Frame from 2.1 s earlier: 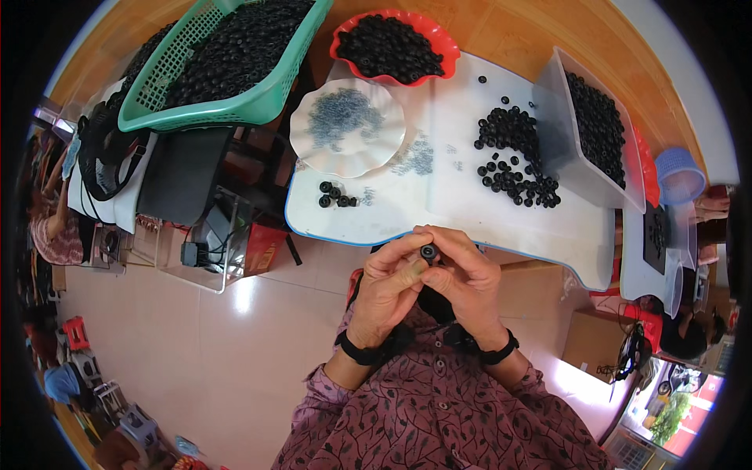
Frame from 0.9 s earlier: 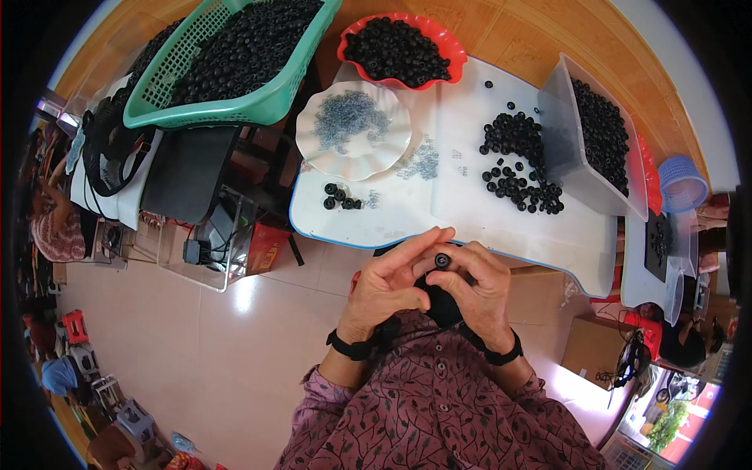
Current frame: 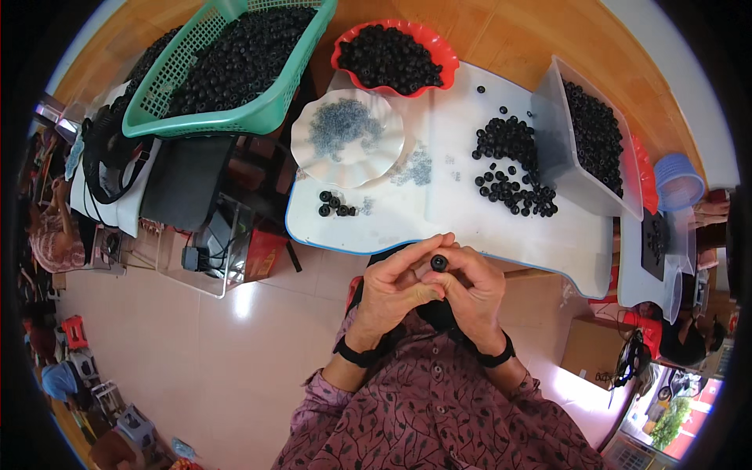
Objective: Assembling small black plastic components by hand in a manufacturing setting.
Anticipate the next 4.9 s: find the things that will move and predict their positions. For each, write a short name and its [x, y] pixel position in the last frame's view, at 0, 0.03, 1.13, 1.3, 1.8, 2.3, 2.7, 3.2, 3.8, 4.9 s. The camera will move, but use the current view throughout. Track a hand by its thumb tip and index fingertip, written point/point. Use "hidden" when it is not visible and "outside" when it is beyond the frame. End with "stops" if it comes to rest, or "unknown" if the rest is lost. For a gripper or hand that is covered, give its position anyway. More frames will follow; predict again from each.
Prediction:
round black plastic shell: hidden hidden hidden hidden hidden hidden hidden hidden [451, 217] [412, 234]
left hand: [441, 289]/[438, 238] [442, 288]/[438, 236] [402, 234]/[405, 220] [402, 234]/[406, 222] [400, 233]/[407, 223] [400, 234]/[405, 224] [399, 235]/[406, 224] [398, 234]/[405, 224] [418, 244]/[421, 226] [409, 239]/[413, 224]
right hand: [429, 274]/[435, 254] [430, 272]/[435, 251] [501, 114]/[492, 110] [528, 148]/[525, 142] [506, 167]/[504, 166] [504, 170]/[503, 169] [493, 166]/[496, 167] [503, 175]/[501, 166] [459, 218]/[455, 216] [451, 231]/[440, 217]

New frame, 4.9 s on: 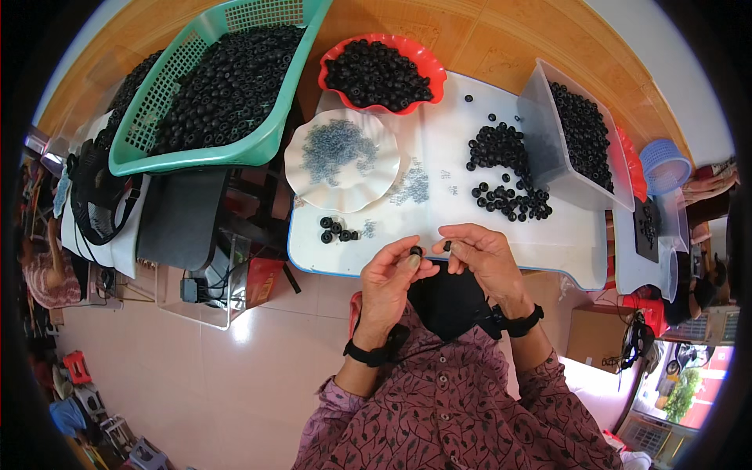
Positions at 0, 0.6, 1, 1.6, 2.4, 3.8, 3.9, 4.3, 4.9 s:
round black plastic shell: [416, 251] [417, 254] [418, 253] [417, 253] [416, 253] [436, 269] [435, 270] [435, 267] [429, 260]
small black plastic insert: [448, 246] [468, 209] hidden hidden hidden [471, 208] stops
tiny metal spring: hidden hidden hidden [460, 193] [457, 212] [440, 270] [439, 271] [439, 266] hidden
left hand: [414, 257]/[416, 242] [415, 259]/[420, 244] [415, 257]/[420, 243] [415, 258]/[419, 244] [411, 256]/[416, 240] [433, 273]/[439, 258] [433, 273]/[440, 258] [432, 271]/[439, 256] [423, 264]/[430, 250]
right hand: [454, 245]/[443, 232] [470, 213]/[470, 206] [458, 195]/[457, 187] [462, 194]/[461, 186] [462, 216]/[460, 214] [447, 268]/[449, 267] [446, 267]/[449, 267] [448, 264]/[449, 262] [475, 218]/[477, 214]

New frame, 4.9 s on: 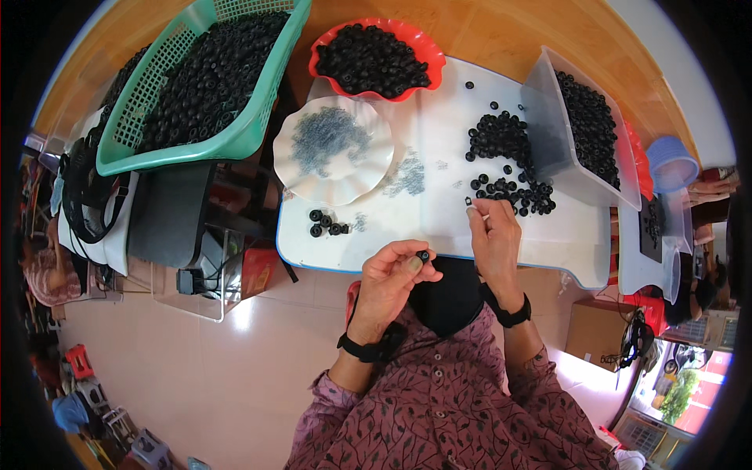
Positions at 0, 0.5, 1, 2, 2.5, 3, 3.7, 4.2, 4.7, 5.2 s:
round black plastic shell: [423, 256] [421, 254] [431, 258] [437, 264] [438, 265] [443, 269] [446, 275] [450, 274] stops
small black plastic insert: [468, 201] [456, 216] [444, 252] [448, 266] [449, 265] [451, 270] [453, 277] [457, 275] [458, 277] [456, 282]
right hand: [473, 212]/[475, 207] [463, 221]/[464, 215] [453, 256]/[448, 243] [456, 262]/[452, 257] [456, 262]/[453, 257] [460, 268]/[459, 262] [463, 277]/[457, 267] [466, 277]/[462, 265] [461, 279]/[465, 270] [460, 284]/[461, 275]

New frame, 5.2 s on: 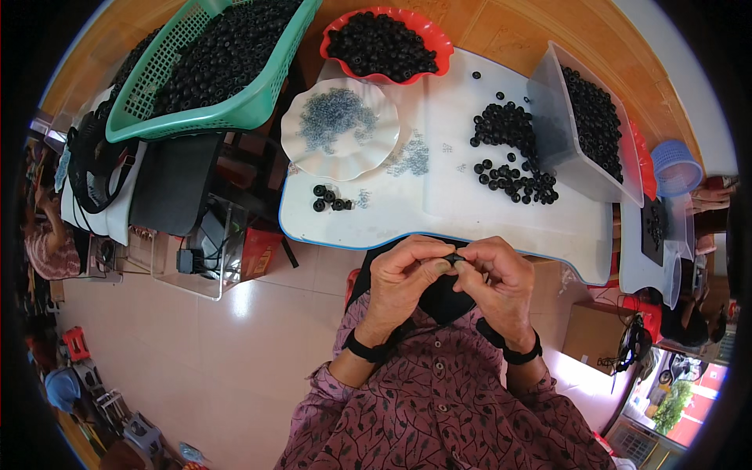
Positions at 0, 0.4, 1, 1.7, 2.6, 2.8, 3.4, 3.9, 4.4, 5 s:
round black plastic shell: [452, 258] [449, 256] [449, 258] [446, 256] [448, 257] [449, 262] [451, 263] [450, 268] [451, 272] [455, 281]
small black plastic insert: [457, 257] [455, 256] [457, 253] [457, 251] [454, 254] [453, 259] [455, 262] [454, 265] [455, 269] [459, 280]
left hand: [445, 263]/[448, 248] [443, 259]/[447, 245] [442, 261]/[449, 247] [434, 256]/[446, 243] [438, 262]/[445, 244] [438, 265]/[444, 250] [445, 270]/[449, 251] [443, 272]/[447, 257] [447, 278]/[454, 252] [457, 293]/[464, 269]
right hand: [461, 263]/[463, 254] [460, 262]/[461, 252] [463, 256]/[460, 244] [463, 253]/[459, 243] [459, 257]/[459, 249] [458, 262]/[457, 254] [462, 268]/[461, 253] [465, 267]/[462, 255] [465, 274]/[466, 261] [467, 279]/[477, 270]

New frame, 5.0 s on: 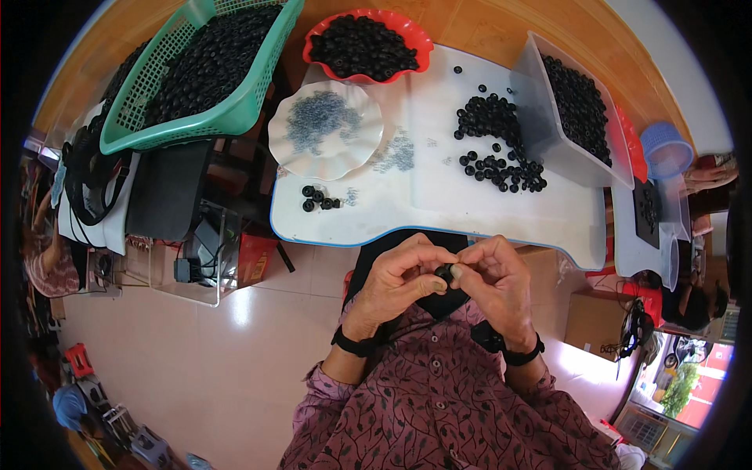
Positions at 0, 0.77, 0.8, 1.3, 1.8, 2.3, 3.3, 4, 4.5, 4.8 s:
round black plastic shell: [445, 271] [432, 256] [432, 256] [435, 258] [432, 251] [441, 260] [450, 277] [454, 264] [458, 262] [455, 255]
small black plastic insert: [449, 270] [435, 251] [434, 251] [438, 253] [434, 247] [444, 256] [454, 273] [457, 263] [462, 259] [458, 254]
left hand: [448, 283]/[453, 260] [428, 265]/[434, 243] [427, 265]/[433, 242] [430, 267]/[440, 244] [426, 263]/[431, 236] [439, 271]/[444, 244] [442, 288]/[453, 261] [454, 275]/[458, 247] [452, 271]/[456, 247] [446, 263]/[447, 243]
right hand: [457, 269]/[467, 260] [432, 278]/[446, 248] [431, 278]/[445, 248] [433, 272]/[448, 232] [429, 274]/[441, 231] [434, 287]/[454, 232] [446, 300]/[459, 249] [467, 268]/[474, 253] stops

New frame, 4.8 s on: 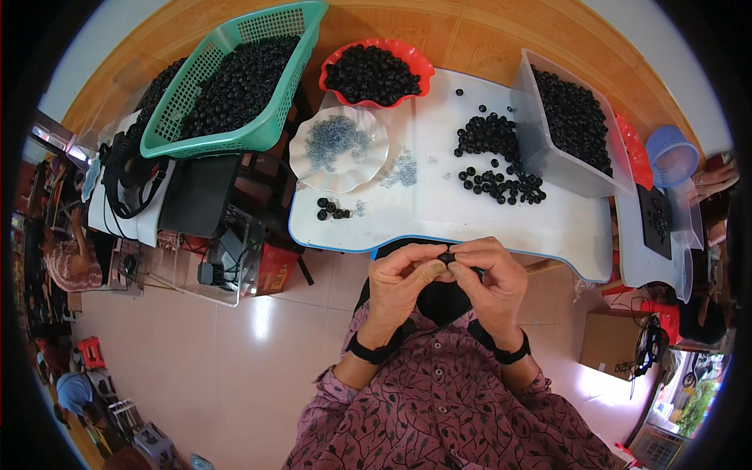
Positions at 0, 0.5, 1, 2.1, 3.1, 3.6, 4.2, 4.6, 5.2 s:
round black plastic shell: [447, 257] [438, 254] [429, 252] [431, 253] [442, 254] stops
small black plastic insert: [449, 256] [439, 254] [429, 252] [431, 252] [442, 252] stops
left hand: [439, 265]/[440, 247] [437, 262]/[439, 242] [418, 260]/[428, 235] [420, 266]/[426, 238] [429, 263]/[425, 249] [432, 256]/[434, 247] [432, 257]/[435, 250] [428, 255]/[436, 244] [434, 260]/[436, 251]
right hand: [456, 267]/[461, 258] [449, 264]/[453, 261] [442, 272]/[453, 246] [440, 267]/[437, 257] [445, 267]/[449, 245] [448, 262]/[453, 245] stops

